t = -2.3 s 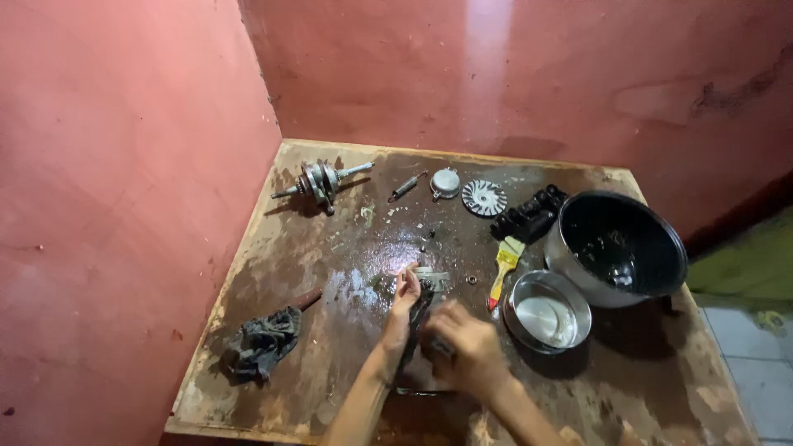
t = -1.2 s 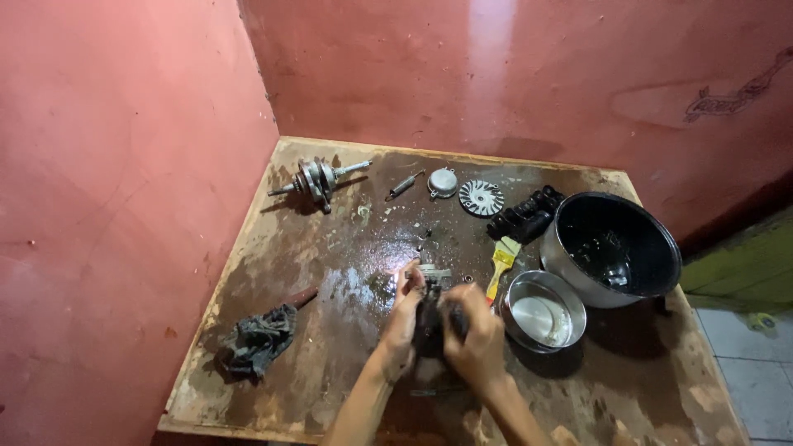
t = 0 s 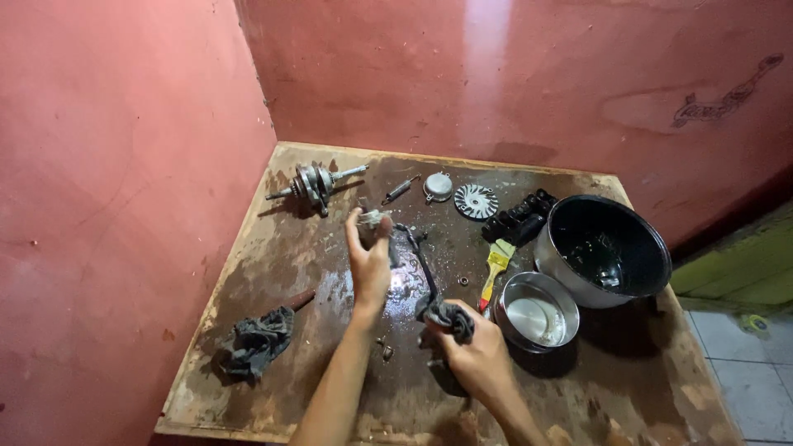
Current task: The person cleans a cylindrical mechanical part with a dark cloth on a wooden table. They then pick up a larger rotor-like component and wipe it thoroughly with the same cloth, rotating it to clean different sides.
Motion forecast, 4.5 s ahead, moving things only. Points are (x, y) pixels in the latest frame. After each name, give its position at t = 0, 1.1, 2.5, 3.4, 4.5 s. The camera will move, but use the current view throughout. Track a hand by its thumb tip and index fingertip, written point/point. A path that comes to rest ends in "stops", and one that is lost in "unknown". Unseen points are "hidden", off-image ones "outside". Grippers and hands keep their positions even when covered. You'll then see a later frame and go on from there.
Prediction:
cylindrical starter motor with black cable and connector: (373, 227) (372, 241) (388, 282) (402, 274) (400, 272)
dark grey wiping cloth: (449, 321) (476, 309) (464, 344) (439, 315) (494, 236)
left hand: (384, 222)/(362, 209) (388, 231)/(360, 228) (430, 351)/(438, 302) (415, 301)/(410, 270) (410, 328)/(410, 280)
right hand: (431, 324)/(427, 319) (463, 291)/(459, 291) (478, 306)/(448, 307) (447, 330)/(452, 313) (487, 229)/(494, 226)

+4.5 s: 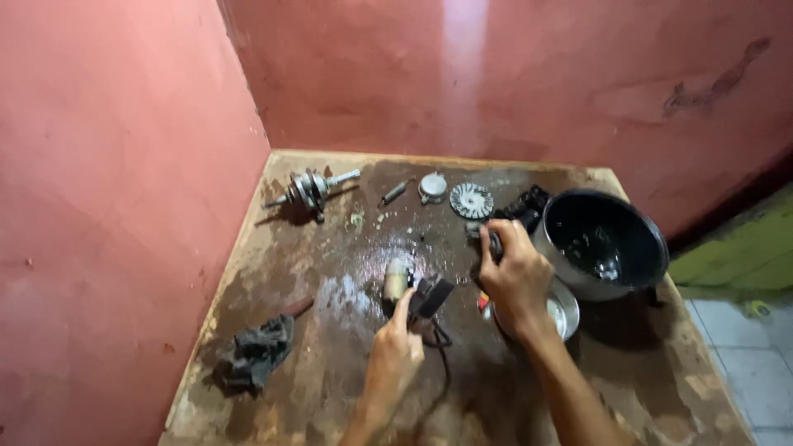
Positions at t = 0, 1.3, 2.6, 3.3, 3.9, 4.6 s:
dark grey wiping cloth: (489, 240) (434, 299) (436, 290) (432, 303) (431, 302) (418, 315)
left hand: (409, 335)/(407, 286) (413, 327)/(408, 285) (425, 320)/(431, 320) (420, 323)/(405, 284) (414, 310)/(409, 291) (389, 290)/(414, 289)
right hand: (483, 233)/(489, 230) (433, 337)/(422, 322) (450, 282)/(452, 271) (429, 326)/(432, 316) (442, 294)/(452, 288) (419, 314)/(420, 299)

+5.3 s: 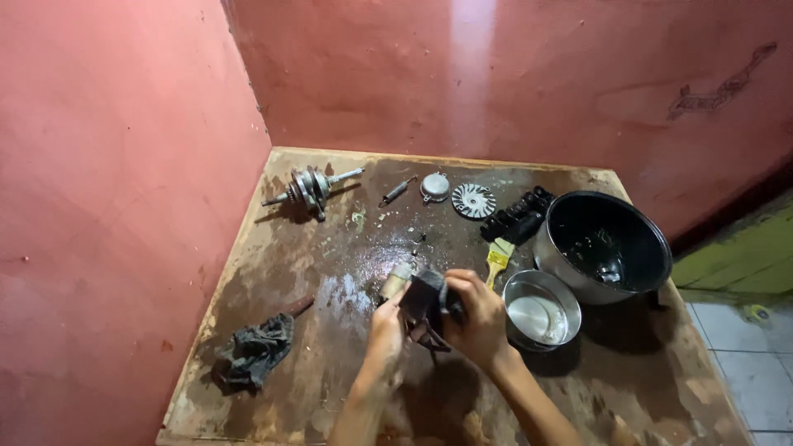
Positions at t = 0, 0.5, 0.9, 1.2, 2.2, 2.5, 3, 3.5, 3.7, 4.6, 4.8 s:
dark grey wiping cloth: (449, 301) (453, 307) (461, 294) (430, 302) (426, 305) (432, 316) (455, 315) (461, 316) (460, 318) (432, 294) (421, 311)
left hand: (404, 290)/(422, 287) (411, 289)/(421, 280) (406, 281)/(418, 270) (403, 290)/(409, 266) (417, 310)/(422, 306) (418, 313)/(419, 301) (409, 293)/(412, 284) (416, 334)/(415, 279) (403, 327)/(405, 270) (412, 312)/(425, 309) (407, 325)/(407, 324)
right hand: (445, 305)/(449, 279) (433, 290)/(441, 274) (441, 311)/(447, 295) (430, 302)/(433, 290) (431, 314)/(428, 295) (428, 320)/(428, 299) (457, 287)/(455, 282) (458, 280)/(460, 285) (455, 283)/(457, 287) (433, 301)/(436, 287) (420, 315)/(422, 297)

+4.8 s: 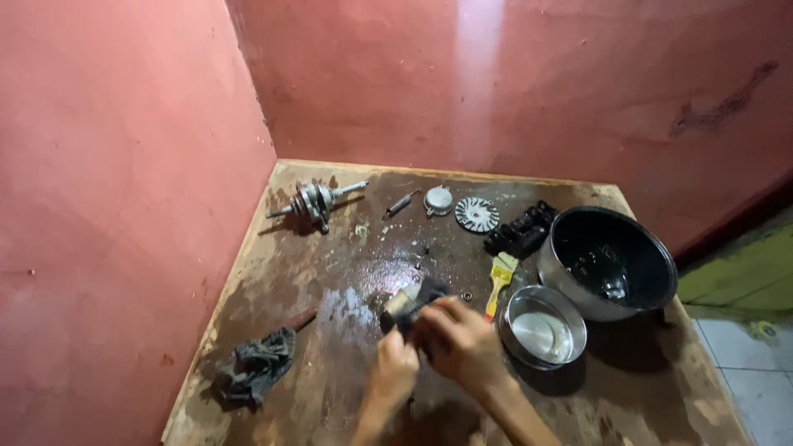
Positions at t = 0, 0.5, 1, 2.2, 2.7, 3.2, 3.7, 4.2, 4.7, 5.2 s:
cylindrical starter motor with black cable and connector: (399, 304) (398, 304) (402, 303) (404, 302) (408, 298) (418, 294) (438, 258) (475, 226) stops
dark grey wiping cloth: (424, 325) (435, 319) (449, 309) (466, 347) (448, 364) (450, 362) (450, 361) (455, 360) (454, 364) (453, 368)
left hand: (409, 339)/(409, 337) (414, 328)/(416, 311) (425, 327)/(425, 313) (388, 300)/(381, 295) (417, 315)/(400, 286) (427, 314)/(419, 276) (451, 270)/(438, 247) (489, 233)/(469, 211) stops
right hand: (423, 329)/(425, 311) (431, 318)/(426, 303) (453, 296)/(459, 290) (478, 327)/(481, 329) (461, 345)/(466, 346) (462, 341)/(466, 344) (464, 343)/(467, 344) (466, 351)/(472, 351) (461, 354)/(467, 357) (461, 359)/(467, 360)

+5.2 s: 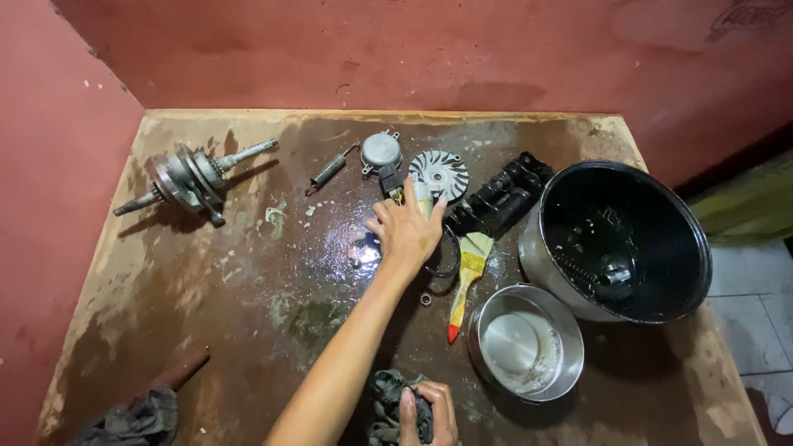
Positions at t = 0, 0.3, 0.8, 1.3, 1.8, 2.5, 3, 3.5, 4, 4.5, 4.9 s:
cylindrical starter motor with black cable and connector: (420, 201) (418, 207) (408, 219) stops
dark grey wiping cloth: (396, 406) (392, 406) (387, 405) (408, 399) (424, 393) (425, 390) (423, 393) (415, 397) (405, 400) (394, 405) (388, 415)
metal crankshaft with connecting rod: (190, 180) (190, 180) (190, 180) (192, 176) (206, 168) (210, 180) (223, 207) (238, 241) (252, 271) (251, 277) (254, 278)
left hand: (442, 202)/(404, 178) (420, 209)/(404, 185) (358, 216)/(354, 192) (219, 202)/(157, 148) (226, 185)/(171, 134) (222, 189)/(136, 146) (226, 215)/(163, 176) (246, 261)/(192, 216) (261, 295)/(206, 244) (258, 318)/(219, 255) (251, 323)/(222, 263)
right hand: (407, 393)/(415, 391) (409, 391)/(418, 390) (405, 389)/(414, 387) (427, 380)/(436, 381) (447, 380)/(459, 379) (447, 376)/(458, 376) (447, 376)/(458, 377) (435, 377)/(445, 381) (420, 380)/(431, 378) (409, 382)/(421, 381) (404, 388)/(415, 385)

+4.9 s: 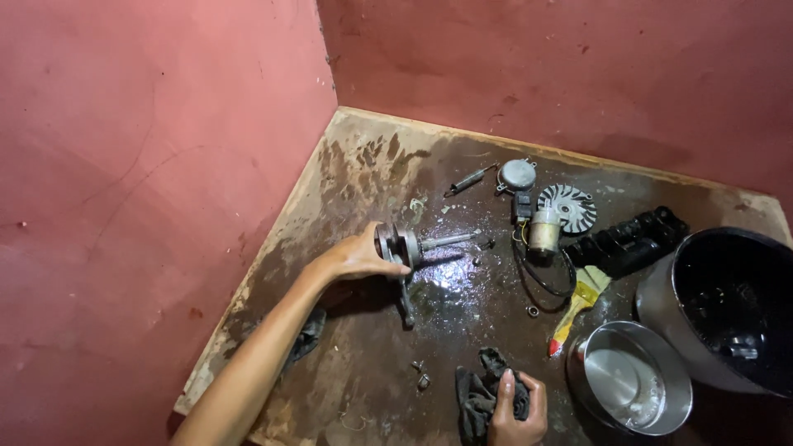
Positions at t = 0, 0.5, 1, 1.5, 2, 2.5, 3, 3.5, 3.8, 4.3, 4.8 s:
dark grey wiping cloth: (487, 393) (487, 397) (492, 399) (504, 396) (473, 357) (483, 324) (467, 352) (465, 358) (489, 306) (473, 317) (491, 342)
metal crankshaft with connecting rod: (395, 248) (447, 292) (458, 307) (457, 312) (457, 317) (458, 309) stops
left hand: (403, 275)/(382, 227) (450, 329)/(435, 258) (461, 299)/(451, 270) (454, 303)/(452, 276) (454, 322)/(451, 283) (456, 313)/(452, 276) stops
right hand: (507, 374)/(516, 378) (510, 378)/(516, 380) (518, 382)/(523, 381) (563, 383)/(546, 370) (481, 334)/(480, 326) (485, 308)/(486, 308) (479, 326)/(484, 322) (476, 339)/(482, 332) (482, 292)/(488, 288) (469, 309)/(467, 295) (486, 342)/(509, 305)

